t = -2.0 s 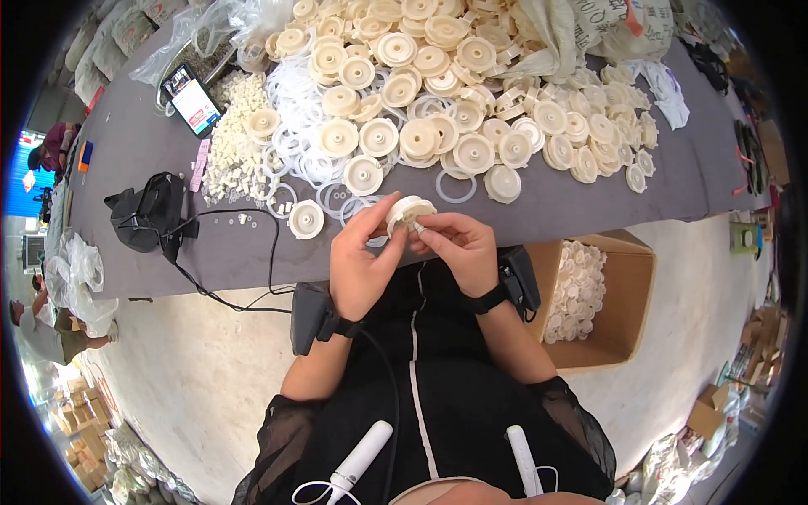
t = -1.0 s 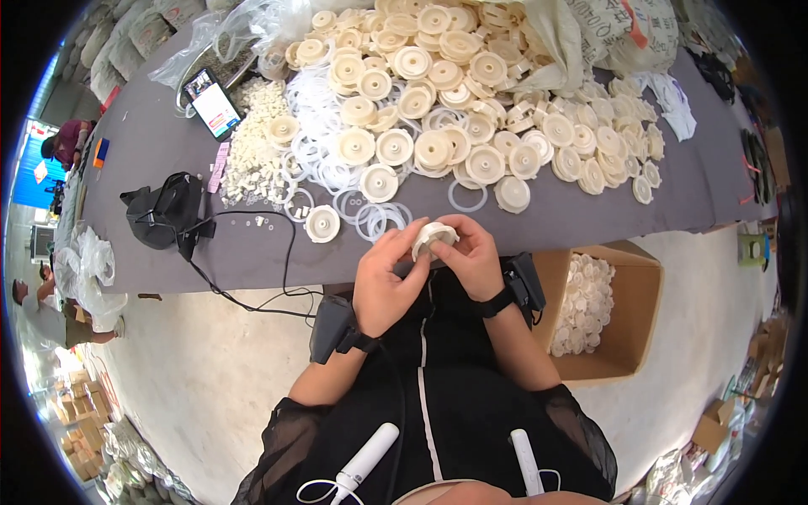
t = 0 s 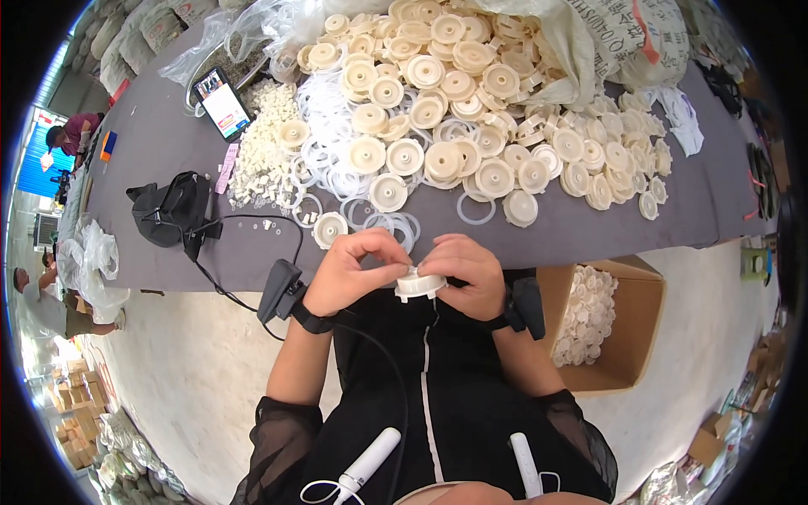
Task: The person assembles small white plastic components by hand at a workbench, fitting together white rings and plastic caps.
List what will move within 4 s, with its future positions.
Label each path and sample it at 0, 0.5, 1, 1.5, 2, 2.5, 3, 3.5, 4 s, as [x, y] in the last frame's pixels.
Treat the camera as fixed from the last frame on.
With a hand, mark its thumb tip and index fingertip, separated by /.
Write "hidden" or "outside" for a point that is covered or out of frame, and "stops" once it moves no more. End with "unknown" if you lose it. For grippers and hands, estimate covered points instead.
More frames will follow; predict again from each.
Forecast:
cream plastic cap: [420, 285] [416, 301] [421, 292] [430, 283] [425, 279] [429, 268] [421, 267] [424, 270] [334, 231]
left hand: [403, 272]/[405, 264] [404, 282]/[411, 276] [403, 290]/[411, 281] [435, 306]/[428, 271] [437, 295]/[413, 280] [430, 283]/[421, 270] [420, 272]/[411, 261] [412, 282]/[408, 260] [354, 239]/[325, 208]
right hand: [431, 283]/[425, 272] [428, 298]/[418, 285] [433, 292]/[425, 276] [436, 287]/[441, 273] [428, 285]/[439, 269] [434, 272]/[440, 261] [423, 272]/[432, 257] [425, 278]/[427, 256] [454, 232]/[457, 215]

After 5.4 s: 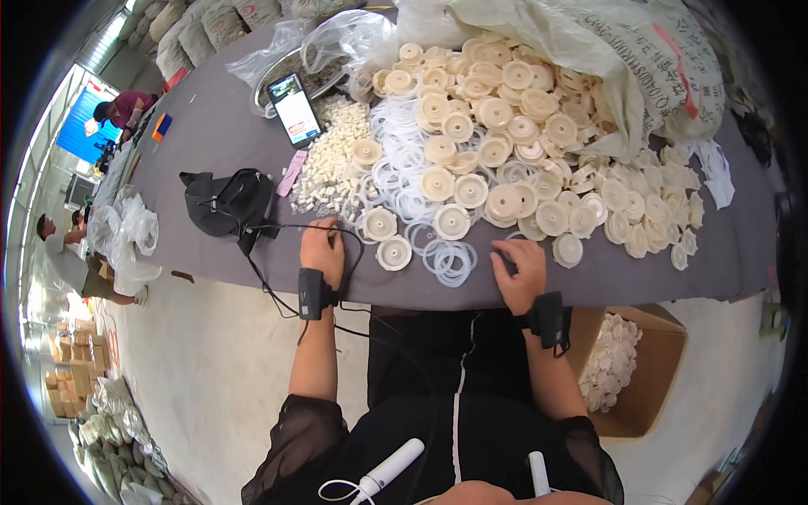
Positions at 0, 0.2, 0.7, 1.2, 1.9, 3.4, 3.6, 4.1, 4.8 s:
cream plastic cap: [462, 163] [462, 163] [462, 163] [462, 163] [462, 163] [462, 163] [462, 163] [468, 165] [478, 220]
cream plastic cap: [471, 191] [471, 191] [471, 191] [471, 191] [471, 191] [471, 191] [471, 191] [471, 191] [494, 257]
small white plastic pin: hidden hidden hidden [542, 255] [497, 259] [496, 278] [498, 274] [516, 265] [518, 249]
left hand: [337, 233]/[335, 221] [342, 239]/[339, 227] [489, 281]/[491, 260] [478, 234]/[481, 214] [481, 263]/[485, 248] [485, 270]/[489, 266] [488, 273]/[490, 268] [482, 189]/[481, 171] [485, 234]/[484, 209]
right hand: [495, 256]/[498, 245] [506, 258]/[509, 244] [495, 269]/[491, 258] [543, 259]/[543, 253] [506, 260]/[503, 254] [503, 279]/[504, 277] [506, 272]/[505, 267] [520, 269]/[517, 258] [522, 254]/[516, 241]

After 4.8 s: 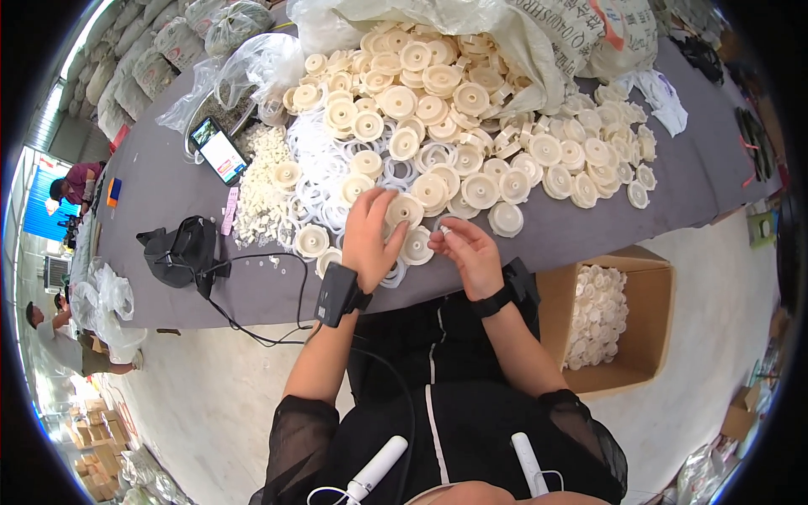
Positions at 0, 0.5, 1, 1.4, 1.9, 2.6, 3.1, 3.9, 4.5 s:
cream plastic cap: [404, 211] [408, 228] [416, 235] [417, 236] [418, 240] [434, 260] [425, 271] [410, 291] [405, 319]
small white plastic pin: [444, 230] [420, 247] [422, 249] [419, 253] [417, 255] hidden hidden hidden hidden
left hand: [404, 224]/[396, 200] [405, 233]/[401, 216] [408, 248]/[406, 226] [406, 251]/[407, 231] [410, 260]/[406, 239] [425, 283]/[416, 248] [257, 246]/[261, 249] [325, 276]/[320, 273] [385, 310]/[389, 303]
right hand: [448, 234]/[440, 222] [425, 255]/[417, 236] [428, 255]/[417, 240] [423, 260]/[415, 245] [428, 255]/[435, 230] [433, 262]/[431, 244] unknown

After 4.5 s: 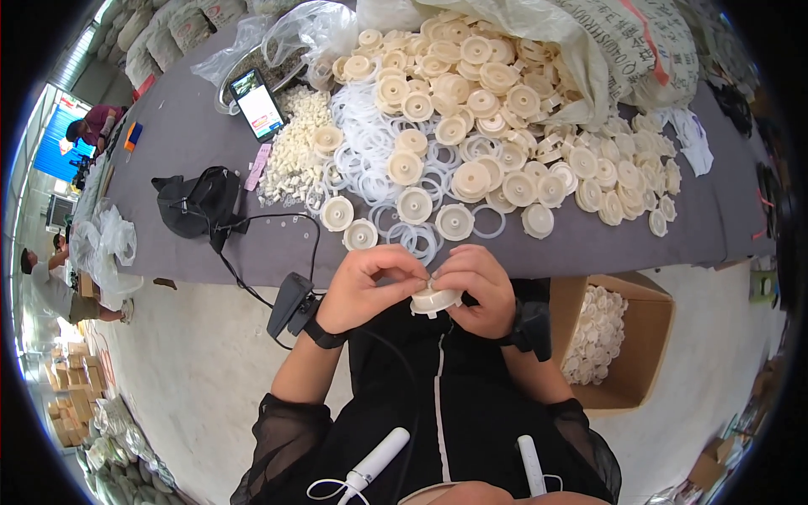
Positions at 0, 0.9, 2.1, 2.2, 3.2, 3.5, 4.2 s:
cream plastic cap: [436, 298] [439, 298] [436, 298] [436, 298] [392, 196] [374, 178] [374, 178]
left hand: [417, 286]/[422, 279] [433, 313]/[435, 277] [434, 317]/[430, 289] [434, 317]/[430, 290] [385, 214]/[395, 210] [422, 265]/[421, 247] [314, 205]/[311, 190]
right hand: [442, 297]/[441, 283] [454, 298]/[446, 286] [451, 296]/[446, 287] [451, 295]/[447, 287] [475, 252]/[481, 226] [455, 260]/[456, 246] [448, 256]/[448, 237]

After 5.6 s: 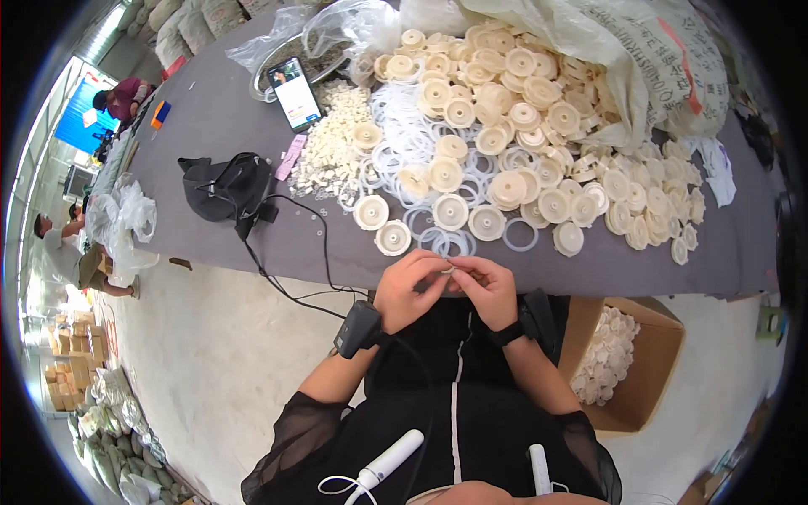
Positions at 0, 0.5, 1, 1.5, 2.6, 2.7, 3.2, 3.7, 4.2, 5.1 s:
small white plastic pin: [449, 269] [486, 255] [483, 257] [478, 258] [475, 256] [470, 260] [461, 268] [490, 253] [496, 256] [486, 259]
bunch of translucent white rings: [446, 242] [450, 246] [441, 237] [439, 235] [430, 229] stops
left hand: [444, 279]/[448, 264] [451, 259]/[450, 238] [438, 244]/[440, 230] [435, 248]/[444, 238] [451, 263]/[448, 255] [453, 267]/[454, 255] [453, 270]/[454, 250] [319, 235]/[310, 226] [309, 217]/[292, 205] [517, 116]/[524, 73]
right hand: [454, 274]/[449, 259] [489, 258]/[489, 247] [487, 258]/[487, 248] [482, 258]/[480, 251] [482, 258]/[478, 249] [479, 260]/[474, 252] [466, 271]/[460, 260] [496, 256]/[489, 246] [504, 260]/[498, 250] [490, 264]/[487, 254]

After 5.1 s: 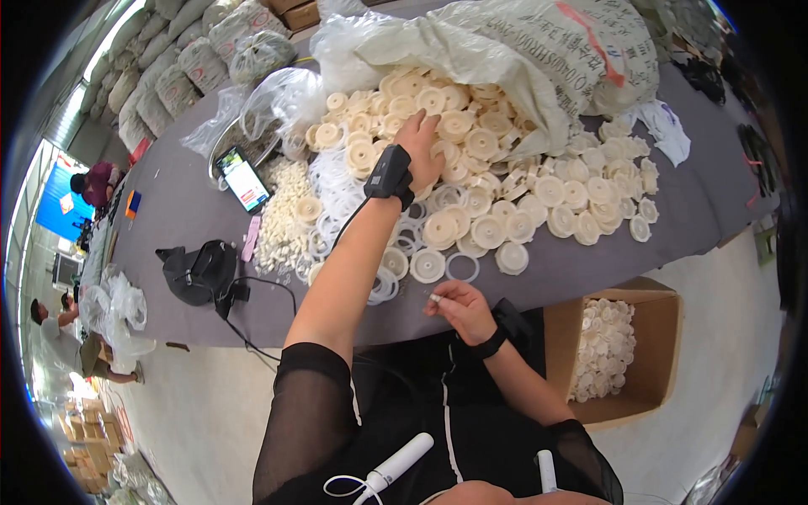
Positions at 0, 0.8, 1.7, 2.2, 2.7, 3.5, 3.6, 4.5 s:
cream plastic cap: hidden hidden [442, 191] [435, 242] [433, 264] [436, 308] [434, 311] [434, 315]
small white plastic pin: [436, 298] [432, 285] [449, 258] [445, 258] [437, 274] hidden hidden hidden
left hand: [437, 154]/[433, 111] [428, 202]/[430, 191] [438, 193]/[433, 172] [428, 253]/[423, 236] [427, 277]/[423, 254] [429, 323]/[427, 297] [427, 324]/[425, 300] [429, 328]/[428, 308]
right hand: [440, 302]/[435, 293] [438, 288]/[432, 279] [454, 262]/[449, 251] [446, 267]/[442, 249] [443, 281]/[438, 265] [437, 316]/[436, 292] [437, 318]/[433, 295] [438, 323]/[431, 303]

